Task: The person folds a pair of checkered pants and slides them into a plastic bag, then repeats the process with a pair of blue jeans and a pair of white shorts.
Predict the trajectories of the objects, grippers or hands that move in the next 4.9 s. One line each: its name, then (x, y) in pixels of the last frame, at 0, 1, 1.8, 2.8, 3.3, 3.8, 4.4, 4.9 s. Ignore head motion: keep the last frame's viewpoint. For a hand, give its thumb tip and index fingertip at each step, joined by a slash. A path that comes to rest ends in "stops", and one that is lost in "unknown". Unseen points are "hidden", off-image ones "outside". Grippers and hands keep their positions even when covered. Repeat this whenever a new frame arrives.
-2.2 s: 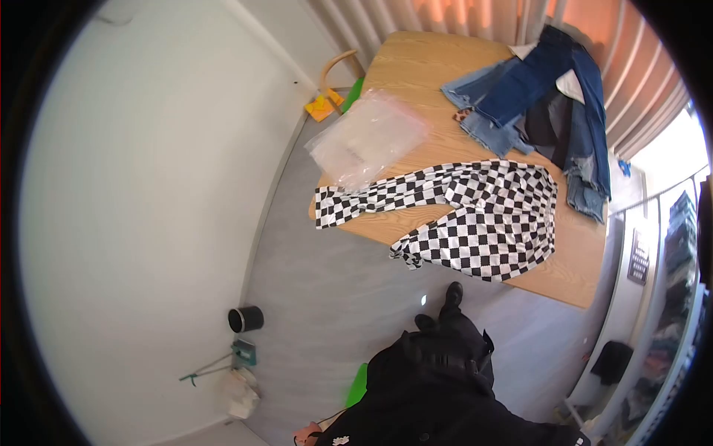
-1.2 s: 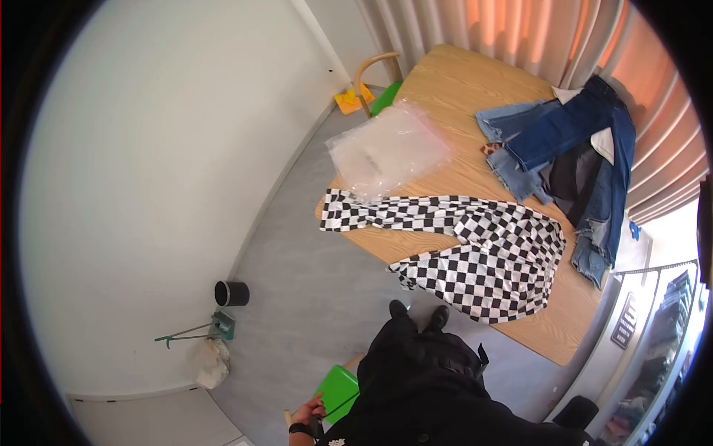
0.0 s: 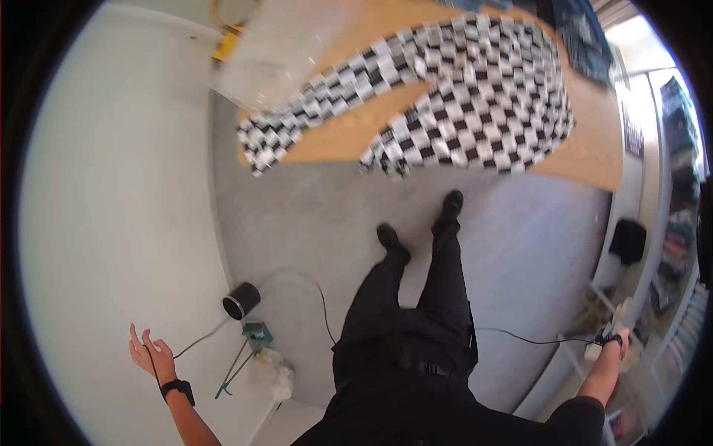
wooden chair with green seat: hidden (413, 318) (449, 299) hidden hidden hidden hidden hidden
left hand: (150, 344)/(145, 331) (372, 314)/(369, 303) (379, 264)/(376, 262) (373, 215)/(370, 213) (372, 225)/(370, 223) (392, 228)/(390, 216) (389, 216)/(390, 211) (376, 236)/(375, 231)
right hand: (626, 332)/(621, 354) (445, 315)/(456, 312) (457, 308)/(459, 300) (482, 249)/(481, 245) (476, 262)/(478, 260) (514, 259)/(514, 257) (499, 216)/(498, 216) (508, 234)/(510, 231)

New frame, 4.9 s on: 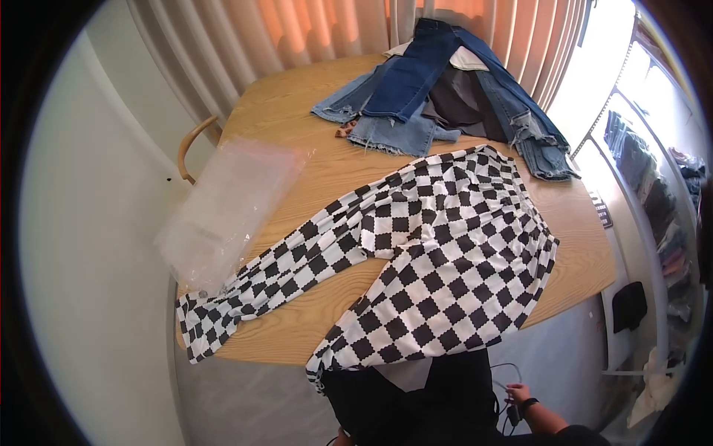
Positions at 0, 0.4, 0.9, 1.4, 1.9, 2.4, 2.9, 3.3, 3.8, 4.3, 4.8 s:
black and white checkered pants: (418, 251) (418, 251) (424, 249) (418, 291) (390, 306) (426, 289) (435, 286) (433, 291) (428, 300) (411, 304) (411, 309)
left hand: (349, 429)/(346, 423) (263, 380)/(264, 371) (264, 327)/(252, 315) (264, 329)/(246, 307) (250, 325)/(222, 297) (245, 326)/(211, 296) (221, 345)/(212, 333) (346, 425)/(336, 401) (300, 409)/(298, 403) (273, 408)/(255, 401) (357, 427)/(350, 416)
right hand: (505, 391)/(506, 387) (569, 354)/(577, 344) (542, 285)/(547, 261) (568, 271)/(571, 250) (535, 226)/(538, 204) (569, 237)/(570, 220) (581, 246)/(583, 222) (577, 321)/(579, 310) (592, 306)/(585, 297) (603, 297)/(597, 286) (605, 297)/(605, 282)

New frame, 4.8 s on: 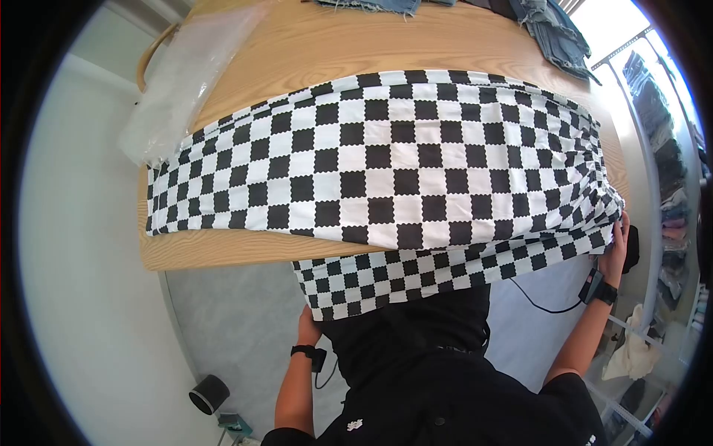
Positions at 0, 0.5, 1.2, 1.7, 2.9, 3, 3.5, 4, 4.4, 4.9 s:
black and white checkered pants: (396, 178) (391, 179) (383, 197) (374, 142) (368, 159) (365, 161) (376, 157) (359, 163) (361, 158) (393, 160)
left hand: (327, 313)/(321, 300) (259, 324)/(262, 322) (177, 376)/(176, 379) (129, 199)/(137, 199) (165, 176)/(164, 176) (143, 171)/(150, 170) (156, 174)/(164, 181) (156, 220)/(152, 218) (180, 230)/(209, 221) (160, 222)/(168, 208)
right hand: (618, 225)/(620, 208) (631, 233)/(630, 214) (643, 206)/(642, 190) (601, 109)/(599, 115) (596, 109)/(597, 113) (603, 109)/(601, 112) (601, 122)/(604, 123) (509, 192)/(513, 158) (526, 178)/(529, 149) (546, 166)/(560, 140)

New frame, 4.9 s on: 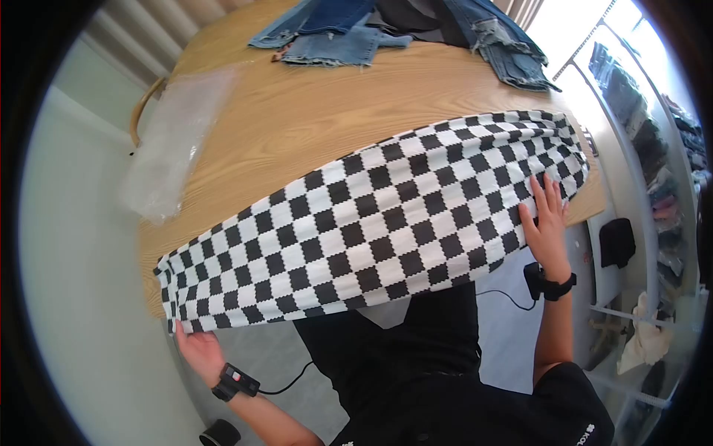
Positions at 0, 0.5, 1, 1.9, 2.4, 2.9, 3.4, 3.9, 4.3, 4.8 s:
black and white checkered pants: (384, 223) (334, 241) (408, 215) (425, 211) (473, 181) (526, 155) (507, 164) (506, 166) (508, 157) (486, 159)
left hand: (179, 323)/(182, 307) (153, 328)/(153, 304) (355, 280)/(352, 248) (252, 299)/(254, 308) (246, 292)/(246, 275) (576, 157)/(536, 117) (514, 236)/(512, 205) (472, 256)/(481, 251) (446, 270)/(458, 259) (472, 253)/(462, 237)
right hand: (525, 208)/(535, 180) (525, 204)/(533, 178) (526, 206)/(533, 181) (537, 203)/(548, 180) (565, 169)/(573, 146) (568, 169)/(576, 147) (570, 170)/(577, 147) (570, 163)/(574, 132) (583, 172)/(582, 122) (547, 185)/(550, 151)

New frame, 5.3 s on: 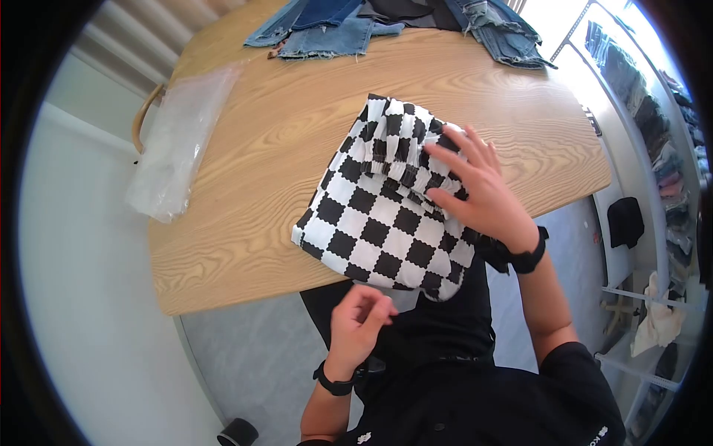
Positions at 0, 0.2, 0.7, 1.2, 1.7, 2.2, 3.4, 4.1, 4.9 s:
black and white checkered pants: (390, 201) (393, 201) (401, 203) (414, 209) (432, 181) (457, 169) (512, 162) (527, 183) (528, 169)
clear plastic bag: hidden hidden hidden hidden hidden hidden hidden (190, 112) (200, 91)
left hand: (388, 304)/(384, 302) (365, 265)/(342, 244) (348, 254)/(327, 226) (338, 248)/(320, 223) (339, 252)/(320, 228) (343, 251)/(330, 233) (477, 227)/(475, 151) (187, 147)/(188, 130) (170, 142)/(165, 132)
right hand: (437, 188)/(439, 145) (427, 205)/(429, 157) (532, 124)/(557, 97) (460, 173)/(455, 146) (503, 128)/(507, 117) (531, 111)/(534, 105) (544, 199)/(509, 188) (538, 237)/(520, 218) (535, 225)/(515, 198)

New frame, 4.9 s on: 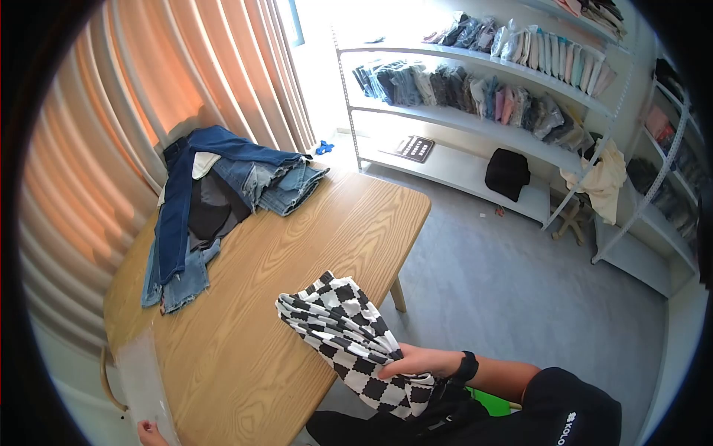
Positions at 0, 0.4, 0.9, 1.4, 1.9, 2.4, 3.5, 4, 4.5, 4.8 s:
black and white checkered pants: (351, 340) (353, 341) (360, 337) (357, 325) (326, 364) (304, 394) (308, 349) (309, 373) (295, 362) (271, 329)
clear plastic bag: (145, 385) (145, 387) (187, 381) (227, 337) (222, 336) (237, 341) (260, 318) (255, 328) (264, 320) (269, 320)
left hand: (153, 427)/(145, 421) (141, 429)/(135, 423) (198, 421)/(200, 417) (267, 380)/(262, 369) (251, 375)/(249, 370) (234, 378)/(238, 370) (315, 419)/(309, 401) (320, 405)/(329, 388) (332, 387)/(313, 373) (331, 386)/(312, 372)
right hand: (379, 374)/(362, 360) (381, 373)/(363, 359) (385, 367)/(371, 338) (389, 370)/(372, 347) (379, 403)/(352, 387) (375, 420)/(338, 409) (331, 353)/(319, 356) (324, 367)/(320, 349) (313, 351)/(298, 353) (308, 326)/(304, 302)

